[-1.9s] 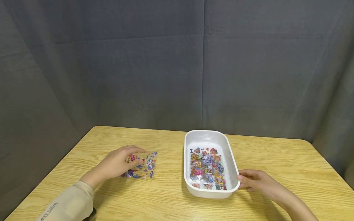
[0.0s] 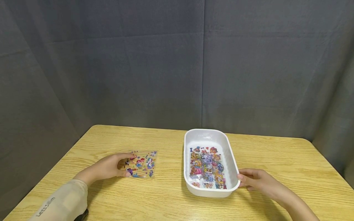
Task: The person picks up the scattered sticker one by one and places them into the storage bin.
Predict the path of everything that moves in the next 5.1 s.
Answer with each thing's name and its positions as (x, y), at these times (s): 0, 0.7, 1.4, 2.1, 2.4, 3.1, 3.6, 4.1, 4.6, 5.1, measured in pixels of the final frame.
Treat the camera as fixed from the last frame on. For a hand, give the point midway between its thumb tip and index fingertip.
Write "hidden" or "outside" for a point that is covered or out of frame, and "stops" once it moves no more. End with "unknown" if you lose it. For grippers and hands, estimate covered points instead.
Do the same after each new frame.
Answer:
clear sticker sheet with pink, purple and blue characters: (139, 164) (140, 163) (138, 160) (140, 157) (144, 157) (153, 154) (160, 153) (169, 150) (180, 149) (185, 148)
left hand: (137, 162) (137, 163) (138, 159) (140, 155) (142, 153) (151, 153) (157, 152) (166, 149) (173, 149) (178, 147)

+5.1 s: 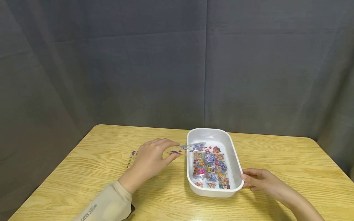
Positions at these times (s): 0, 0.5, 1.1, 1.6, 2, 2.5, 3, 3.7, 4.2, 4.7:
clear sticker sheet with pink, purple and blue characters: (188, 148) (191, 148) (206, 154) (212, 158) (216, 161) (216, 162) (210, 161) stops
left hand: (180, 147) (184, 148) (197, 151) (203, 155) (207, 158) (208, 160) (207, 157) (192, 152) (179, 147) (162, 146)

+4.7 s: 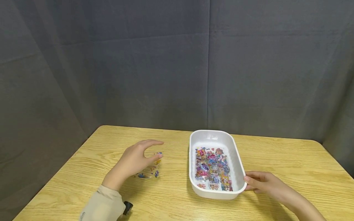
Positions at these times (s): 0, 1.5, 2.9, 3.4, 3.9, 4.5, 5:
clear sticker sheet with sparse orange and blue stickers: (148, 169) (148, 169) (148, 169) (144, 164) (144, 162) (145, 158) (149, 153)
left hand: (165, 147) (143, 150) (145, 157) (143, 160) (143, 159) (144, 155) (148, 150)

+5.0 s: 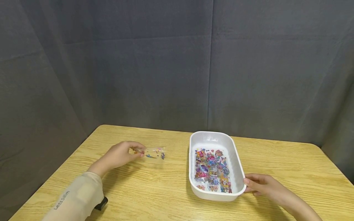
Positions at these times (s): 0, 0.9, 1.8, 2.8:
clear sticker sheet with sparse orange and blue stickers: (149, 153) (158, 150) (173, 141) (199, 141)
left hand: (148, 150) (157, 148) (170, 140) (193, 140)

